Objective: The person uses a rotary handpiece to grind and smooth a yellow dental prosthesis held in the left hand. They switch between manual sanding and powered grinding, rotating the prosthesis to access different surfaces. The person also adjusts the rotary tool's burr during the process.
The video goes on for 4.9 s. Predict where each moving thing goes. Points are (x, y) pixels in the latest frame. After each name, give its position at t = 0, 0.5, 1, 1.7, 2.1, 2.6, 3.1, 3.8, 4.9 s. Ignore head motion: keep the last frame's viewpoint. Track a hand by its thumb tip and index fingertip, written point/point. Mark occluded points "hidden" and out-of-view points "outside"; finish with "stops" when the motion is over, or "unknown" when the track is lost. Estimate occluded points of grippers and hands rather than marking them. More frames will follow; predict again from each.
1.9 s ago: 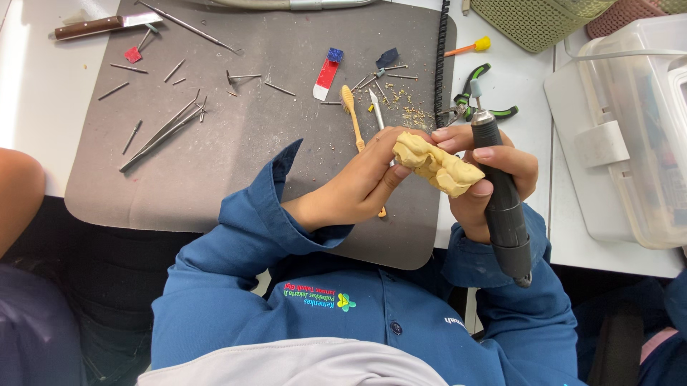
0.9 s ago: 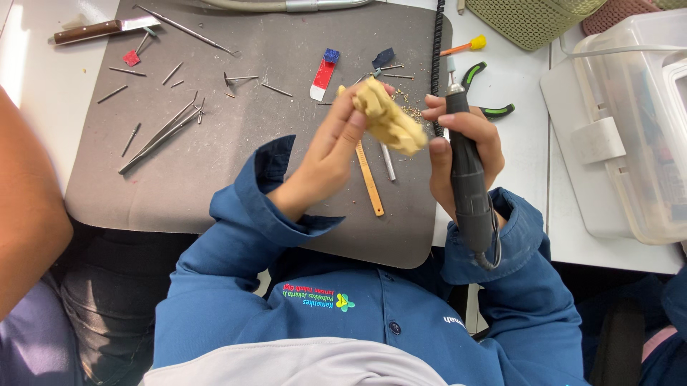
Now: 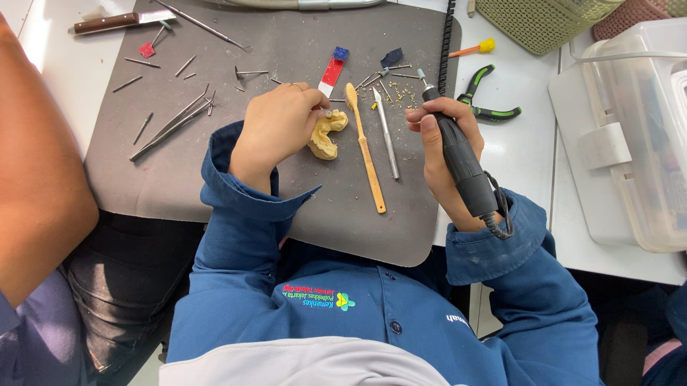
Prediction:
yellow dental cast: (324, 132) (329, 135) (416, 178) (443, 223) (444, 224) (438, 212) (442, 210) (441, 210) hidden
black rotary handpiece: (459, 158) (458, 158) (493, 223) (518, 265) (522, 265) (510, 260) (511, 259) (511, 259) (439, 183)
small ivory dental crown: hidden hidden (417, 179) hidden hidden hidden (437, 218) hidden hidden
left hand: (323, 113)/(323, 108) (332, 121)/(323, 114) (405, 194)/(408, 161) (427, 228)/(437, 205) (423, 228)/(439, 210) (425, 236)/(435, 203) (429, 223)/(434, 196) (429, 221)/(435, 200) (366, 174)/(358, 150)
right hand: (427, 117)/(427, 106) (422, 120)/(426, 109) (444, 190)/(474, 165) (467, 239)/(507, 211) (465, 239)/(507, 211) (458, 225)/(495, 206) (466, 224)/(501, 205) (466, 225)/(499, 207) (400, 152)/(408, 134)

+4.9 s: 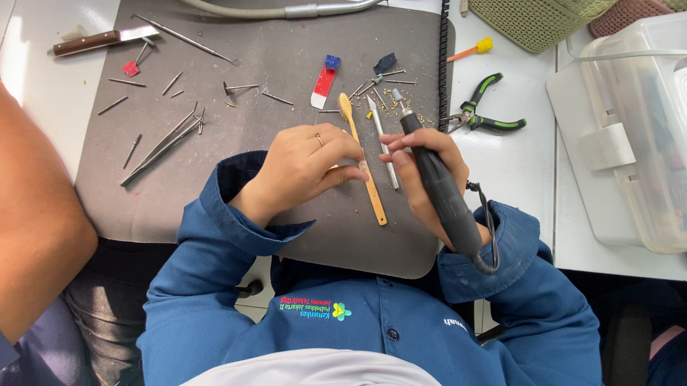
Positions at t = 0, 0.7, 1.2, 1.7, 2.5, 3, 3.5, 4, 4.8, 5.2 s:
black rotary handpiece: (440, 184) (445, 234) (435, 232) (423, 212) (434, 223) (440, 220) (422, 223) (421, 222) (422, 224) (434, 226)
small ivory dental crown: hidden (366, 182) (365, 168) (363, 144) (371, 156) (374, 164) (357, 162) (355, 162) (356, 162) (367, 163)
left hand: (366, 179)/(356, 156) (370, 205)/(359, 180) (369, 179)/(359, 161) (355, 155)/(360, 142) (364, 162)/(371, 150) (366, 171)/(376, 159) (351, 167)/(360, 158) (350, 167)/(359, 158) (351, 168)/(360, 157) (361, 168)/(367, 156)
right hand: (399, 155)/(406, 136) (409, 220)/(411, 188) (400, 217)/(405, 185) (389, 184)/(396, 157) (404, 204)/(408, 173) (404, 203)/(409, 173) (386, 200)/(389, 174) (384, 200)/(387, 174) (386, 201)/(389, 176) (399, 201)/(401, 180)

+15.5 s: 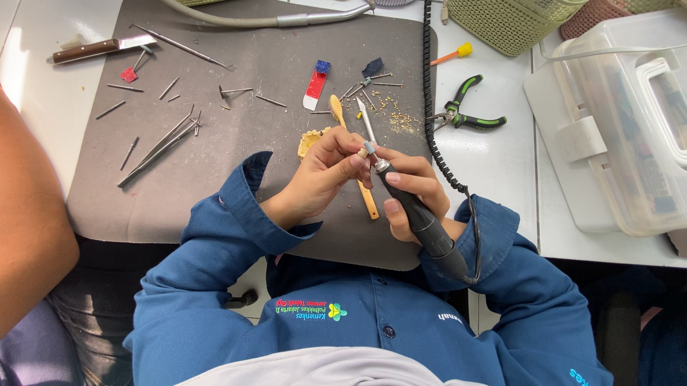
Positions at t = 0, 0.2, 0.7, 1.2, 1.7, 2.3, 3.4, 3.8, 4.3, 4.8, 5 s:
black rotary handpiece: (421, 218) (418, 220) (423, 217) (419, 221) (419, 219) (416, 218) (418, 219) (416, 213) (417, 210) (443, 181) (444, 176)
small ivory dental crown: (363, 152) (361, 155) (362, 151) (360, 154) (361, 151) (359, 150) (360, 145) (358, 144) (358, 145) (318, 133) (315, 129)
left hand: (355, 159)/(357, 153) (356, 157)/(358, 155) (355, 156)/(359, 151) (354, 155)/(360, 150) (354, 154)/(360, 150) (355, 152)/(358, 151) (355, 151)/(361, 144) (352, 150)/(356, 143) (351, 152)/(359, 143) (318, 136)/(311, 131) (312, 131)/(311, 124)
right hand: (389, 198)/(394, 175) (386, 203)/(389, 183) (392, 199)/(397, 175) (386, 203)/(387, 183) (386, 200)/(390, 178) (385, 198)/(391, 176) (385, 202)/(390, 181) (384, 190)/(386, 170) (389, 186)/(393, 164) (409, 151)/(411, 126) (413, 141)/(412, 116)

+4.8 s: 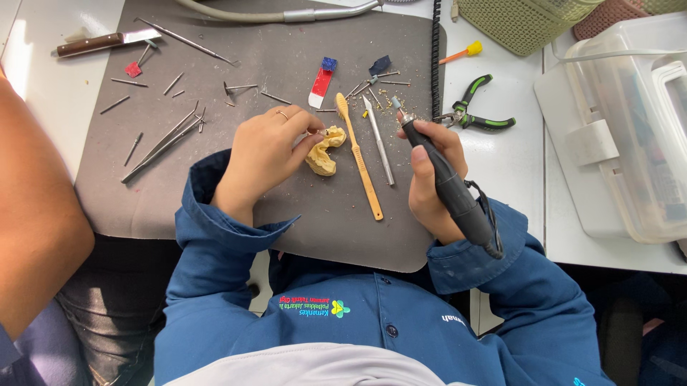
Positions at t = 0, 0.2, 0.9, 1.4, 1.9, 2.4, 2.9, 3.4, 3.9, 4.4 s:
black rotary handpiece: (450, 183) (451, 177) (448, 176) (447, 176) (446, 175) stops
left hand: (323, 134)/(316, 130) (318, 129)/(316, 122) (321, 129)/(327, 124) (320, 131)/(330, 122) (321, 128)/(331, 120) (319, 129)/(321, 116) (321, 128)/(317, 121) (307, 127)/(314, 127) (318, 132)/(314, 127) (320, 136)/(317, 127)
right hand: (416, 152)/(418, 126) (420, 142)/(420, 116) (413, 140)/(412, 117) (412, 140)/(411, 118) stops

